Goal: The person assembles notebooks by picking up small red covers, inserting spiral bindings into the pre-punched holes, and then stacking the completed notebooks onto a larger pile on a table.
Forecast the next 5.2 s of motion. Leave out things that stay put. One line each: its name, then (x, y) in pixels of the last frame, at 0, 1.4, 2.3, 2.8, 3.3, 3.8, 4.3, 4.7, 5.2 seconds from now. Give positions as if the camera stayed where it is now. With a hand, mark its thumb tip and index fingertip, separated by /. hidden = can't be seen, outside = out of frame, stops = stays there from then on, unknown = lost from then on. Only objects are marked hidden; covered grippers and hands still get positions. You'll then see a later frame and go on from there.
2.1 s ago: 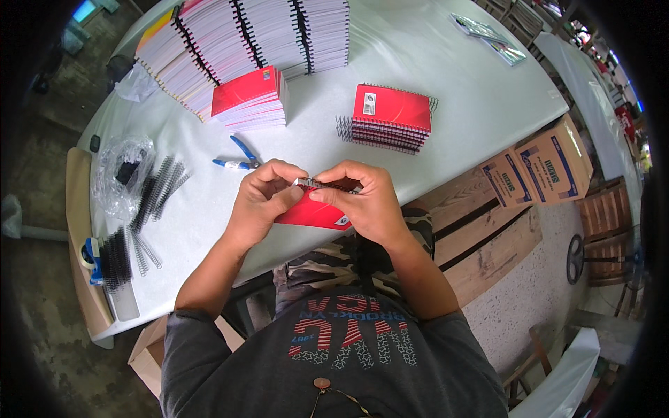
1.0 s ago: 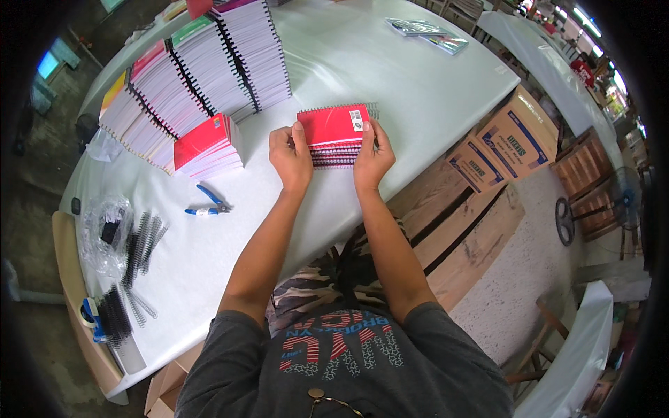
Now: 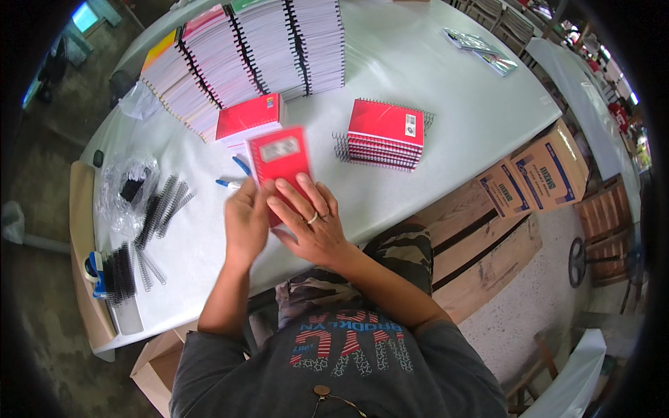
small red notebook: (280, 167) (309, 199) (310, 201) (313, 202) (291, 227) (313, 225) (319, 227) (324, 226) (320, 235)
black spiral coil: hidden (160, 193) (264, 193) (282, 197) (271, 198) (255, 198) (240, 173) (289, 205) (308, 199)
left hand: (268, 184)/(275, 177) (163, 200)/(161, 197) (264, 194)/(264, 187) (273, 209)/(274, 188) (284, 215)/(223, 171) (306, 252)/(259, 209) (325, 267)/(281, 198) (324, 281)/(307, 233) (332, 264)/(305, 204)
right hand: (284, 222)/(271, 200) (320, 199)/(309, 185) (322, 205)/(310, 192) (325, 207)/(310, 194) (313, 232)/(290, 212) (323, 228)/(306, 211) (317, 230)/(305, 203) (321, 229)/(311, 204) (309, 237)/(298, 209)

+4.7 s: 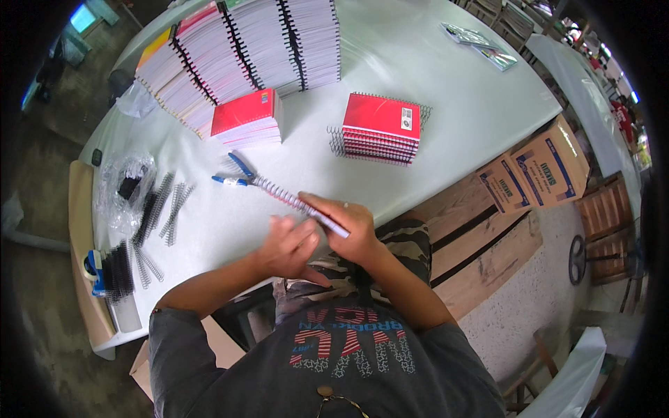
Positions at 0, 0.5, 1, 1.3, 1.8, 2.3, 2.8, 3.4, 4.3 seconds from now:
small red notebook: (320, 216) (315, 225) (329, 204) (325, 213) (320, 221) (390, 94) (385, 110) stops
small red notebook: (243, 111) (243, 111) (243, 111) (243, 111) (243, 111) (243, 111) (243, 111) (243, 111) (301, 183)
black spiral coil: (282, 194) (302, 189) (322, 183) (316, 182) (320, 200) (363, 135) (392, 94) stops
left hand: (321, 272)/(303, 224) (329, 256)/(301, 194) (311, 198)/(321, 195) (305, 191)/(312, 181) (305, 203)/(308, 189) (357, 66)/(342, 57) (347, 101)/(342, 103) (340, 98)/(340, 110) (237, 187)/(244, 169)
right hand: (317, 219)/(307, 194) (305, 228)/(293, 199) (322, 204)/(319, 170) (322, 194)/(323, 185) (319, 205)/(322, 191) (414, 116)/(429, 115) (407, 131)/(419, 119) (411, 131)/(420, 120) (319, 193)/(314, 172)

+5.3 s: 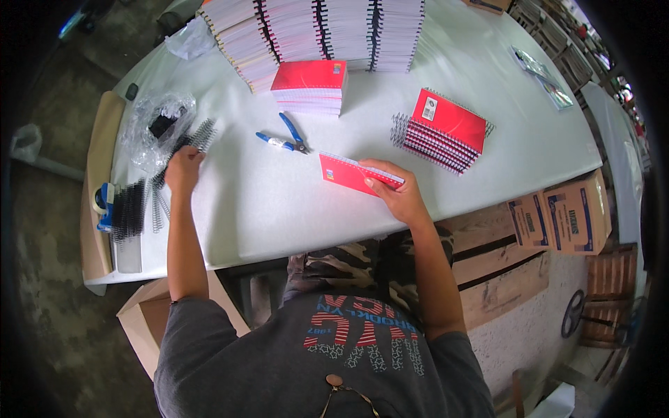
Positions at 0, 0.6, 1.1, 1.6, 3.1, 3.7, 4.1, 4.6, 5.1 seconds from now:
small red notebook: (355, 176) (357, 175) (355, 178) (353, 178) (358, 211) (354, 200) (349, 173) (372, 209) (364, 224)
black spiral coil: (199, 141) (307, 165) (283, 172) (303, 159) (307, 172) (318, 162) (344, 150) (370, 174) (365, 187)
left hand: (203, 154)/(198, 154) (303, 164)/(299, 176) (301, 142)/(297, 169) (312, 171)/(321, 151) (331, 273)/(336, 216) (342, 279)/(351, 219) (364, 257)/(342, 185) (359, 177)/(365, 169) (357, 190)/(366, 178)
right hand: (369, 180)/(362, 162) (369, 182)/(364, 163) (369, 182)/(362, 165) (367, 185)/(360, 170) (356, 215)/(351, 185) (350, 214)/(348, 180) (357, 203)/(369, 156) (382, 180)/(382, 180) (371, 197)/(374, 189)

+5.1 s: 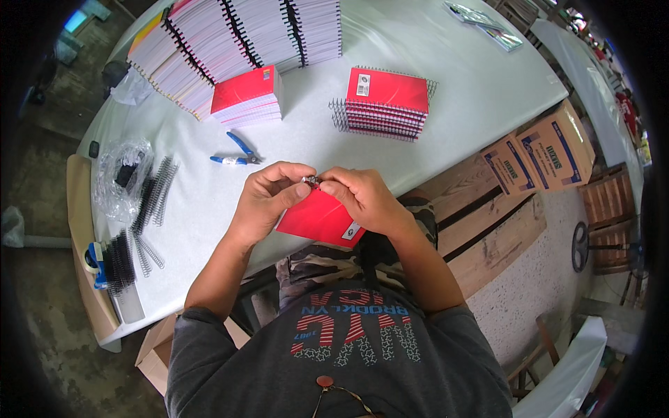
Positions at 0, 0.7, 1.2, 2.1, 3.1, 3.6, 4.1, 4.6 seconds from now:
small red notebook: (320, 217) (323, 212) (391, 72) (389, 87) stops
small red notebook: (244, 89) (244, 89) (244, 89) (240, 102) (285, 174) (294, 184) (295, 180) (296, 177)
black spiral coil: (314, 181) (323, 186) (396, 53) (396, 69) stops
black spiral coil: hidden hidden hidden hidden hidden hidden (174, 175) (167, 197)
left hand: (304, 186)/(311, 172) (312, 195)/(312, 186) (355, 61)/(341, 56) (243, 124)/(240, 103) (256, 181)/(253, 161) (257, 197)/(257, 183) (181, 185)/(171, 184) (178, 171)/(177, 169)
right hand: (321, 189)/(323, 181) (320, 198)/(327, 186) (451, 106)/(456, 95) (366, 149)/(393, 117) (305, 181)/(298, 166) (309, 189)/(297, 176) (311, 179)/(300, 165) (311, 179)/(301, 165)

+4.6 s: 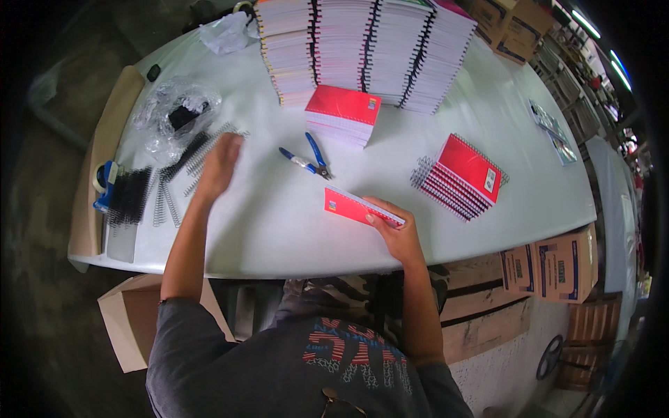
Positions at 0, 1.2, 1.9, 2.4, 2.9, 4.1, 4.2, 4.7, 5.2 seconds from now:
small red notebook: (360, 209) (360, 215) (351, 247) (379, 251) (377, 256) (365, 247) (370, 240) (385, 249) (388, 246)
black spiral coil: (214, 162) (320, 198) (309, 218) (321, 199) (316, 184) (373, 231) (375, 221) (391, 230) (394, 228)
left hand: (238, 143)/(237, 140) (312, 210)/(319, 192) (331, 229)/(290, 173) (337, 282)/(327, 222) (351, 251)/(353, 214) (354, 225)/(355, 219) (357, 225)/(357, 217) (373, 228)/(371, 221) (371, 222)/(378, 213)
right hand: (369, 216)/(365, 199) (361, 220)/(356, 206) (354, 252)/(346, 232) (364, 253)/(365, 228) (359, 253)/(358, 227) (354, 253)/(358, 222) (363, 238)/(379, 208) (375, 240)/(378, 214) (384, 237)/(389, 223)

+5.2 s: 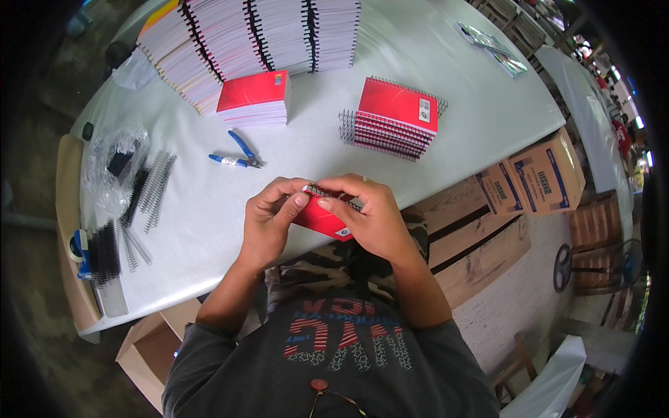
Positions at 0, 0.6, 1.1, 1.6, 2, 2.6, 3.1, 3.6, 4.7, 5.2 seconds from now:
small red notebook: (324, 215) (351, 187) (403, 102) stops
small red notebook: (252, 90) (252, 90) (252, 90) (252, 90) (250, 98) (255, 86) (277, 180) (291, 189) (311, 181) (309, 183)
black spiral coil: (326, 194) (349, 157) (410, 87) stops
black spiral coil: hidden hidden hidden hidden hidden hidden hidden hidden (235, 176) (237, 202)
left hand: (304, 195)/(310, 184) (313, 180)/(315, 158) (361, 92)/(346, 90) (340, 91)/(337, 91) (237, 119)/(242, 102) (251, 95)/(245, 92) (232, 181)/(224, 163) (275, 198)/(272, 184) (238, 182)/(239, 194) (256, 164)/(259, 183)
right hand: (324, 206)/(323, 190) (371, 174)/(383, 154) (426, 120)/(440, 120) (418, 124)/(438, 115) (353, 176)/(368, 145) (299, 196)/(300, 166) (301, 198)/(295, 173) (304, 195)/(300, 182) (322, 186)/(313, 173) (321, 187)/(311, 175)

